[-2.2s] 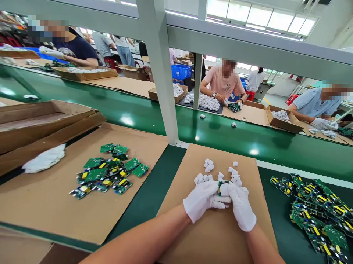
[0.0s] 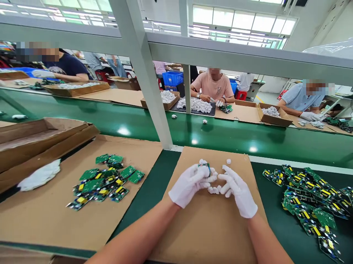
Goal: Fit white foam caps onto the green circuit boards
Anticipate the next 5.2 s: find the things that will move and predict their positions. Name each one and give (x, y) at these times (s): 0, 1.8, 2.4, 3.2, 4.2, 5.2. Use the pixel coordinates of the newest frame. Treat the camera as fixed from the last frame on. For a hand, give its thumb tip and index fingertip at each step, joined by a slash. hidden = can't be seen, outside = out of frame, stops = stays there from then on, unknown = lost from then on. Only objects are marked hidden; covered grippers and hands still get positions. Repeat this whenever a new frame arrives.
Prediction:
green circuit board: (205, 169) (168, 143) stops
white foam cap: (204, 172) (167, 141) stops
green circuit board: (136, 177) (135, 173) (195, 164) (203, 176) (201, 177) (205, 178)
left hand: (209, 170)/(209, 173) (139, 178)/(144, 170) (196, 160)/(204, 162) (208, 181)/(212, 172) (206, 180)/(210, 174) (209, 185)/(213, 172)

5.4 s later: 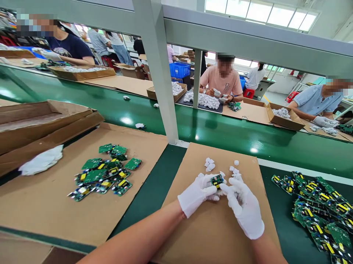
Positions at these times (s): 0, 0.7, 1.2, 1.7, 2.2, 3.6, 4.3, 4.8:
green circuit board: (217, 180) (219, 187) (218, 185) (218, 185) (220, 185) (221, 189) (222, 184) (222, 185)
left hand: (222, 188)/(225, 179) (221, 196)/(226, 181) (227, 190)/(224, 192) (227, 189)/(223, 191) (225, 188)/(227, 192) (228, 201)/(237, 195) (225, 186)/(227, 194) (225, 187)/(228, 195)
right hand: (227, 192)/(226, 181) (225, 192)/(225, 189) (221, 191)/(218, 191) (221, 193)/(230, 175) (219, 194)/(221, 176) (223, 188)/(215, 182) stops

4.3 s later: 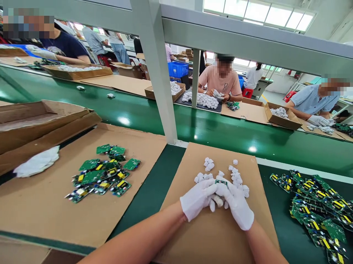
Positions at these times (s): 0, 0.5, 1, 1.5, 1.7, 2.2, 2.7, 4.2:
green circuit board: (221, 183) (221, 184) (220, 185) (221, 184) (221, 184) (222, 183) (212, 170) (152, 127)
white foam cap: (221, 189) (220, 190) (220, 191) (221, 190) (221, 189) (222, 188) (212, 173) (151, 125)
green circuit board: (131, 164) (131, 164) (131, 164) (131, 164) (131, 164) (131, 164) (131, 164) (118, 167)
left hand: (224, 185)/(226, 193) (225, 186)/(227, 194) (224, 187)/(227, 191) (222, 184)/(226, 190) (223, 183)/(226, 194) (222, 183)/(228, 190) (214, 171)/(218, 174) (138, 179)/(144, 163)
right hand: (221, 187)/(214, 180) (223, 186)/(214, 182) (220, 187)/(212, 181) (218, 189)/(214, 180) (223, 187)/(214, 179) (223, 188)/(216, 177) (233, 183)/(230, 171) (215, 191)/(212, 182)

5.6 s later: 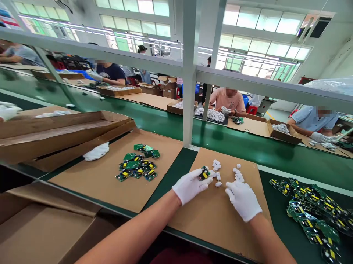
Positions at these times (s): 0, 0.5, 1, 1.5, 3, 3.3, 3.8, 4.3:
green circuit board: (205, 173) (215, 164) (214, 161) (215, 163) (218, 169) (218, 164) (217, 164) (220, 166)
left hand: (204, 169)/(208, 168) (213, 167)/(219, 168) (213, 163)/(219, 167) (219, 174)/(220, 169) (220, 182)/(224, 175) (221, 173)/(223, 171) (223, 174)/(223, 179) (223, 172)/(226, 176)
right hand: (228, 189)/(225, 186) (213, 230)/(214, 197) (220, 215)/(219, 192) (232, 184)/(227, 182) (224, 180)/(223, 179) (222, 179)/(222, 171) (219, 181)/(216, 175) (219, 179)/(223, 168)

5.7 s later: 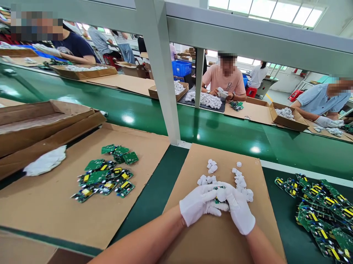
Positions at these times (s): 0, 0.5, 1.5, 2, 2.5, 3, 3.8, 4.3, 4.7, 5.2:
green circuit board: (220, 195) (219, 195) (219, 194) (220, 188) (218, 189) (218, 188) (218, 189) (209, 177) (202, 158) (195, 138)
white foam cap: (221, 194) (221, 192) (222, 195) (219, 194) (219, 195) (220, 193) (218, 192) (207, 179) (201, 157) (195, 136)
left hand: (220, 191)/(226, 192) (217, 191)/(223, 187) (221, 193)/(227, 186) (221, 191)/(227, 189) (221, 191)/(228, 188) (221, 192)/(228, 189) (223, 193)/(226, 192) (217, 183)/(218, 180) unknown
right hand: (226, 188)/(215, 184) (221, 190)/(216, 179) (226, 187)/(218, 178) (222, 187)/(213, 182) (220, 190)/(211, 185) (226, 186)/(213, 183) (219, 195)/(210, 186) (234, 186)/(224, 175) (227, 189)/(223, 176) (232, 186)/(234, 171)

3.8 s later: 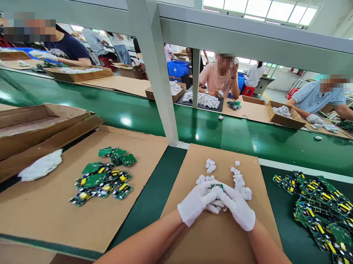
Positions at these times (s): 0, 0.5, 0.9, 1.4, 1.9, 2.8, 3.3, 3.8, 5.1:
green circuit board: (217, 188) (207, 177) (201, 158) (194, 138) stops
white foam cap: (217, 191) (206, 179) (200, 157) (193, 136) stops
green circuit board: (128, 160) (128, 160) (128, 160) (128, 160) (128, 160) (163, 158) (205, 173) (207, 177) (208, 177)
left hand: (222, 192)/(225, 190) (215, 182)/(216, 179) unknown
right hand: (217, 194)/(209, 185) (232, 185)/(222, 174) (225, 187)/(221, 175) (230, 185)/(233, 170) (225, 197)/(216, 180) (215, 196)/(209, 183) (214, 191)/(215, 189) (225, 187)/(220, 179) (223, 188)/(220, 183)

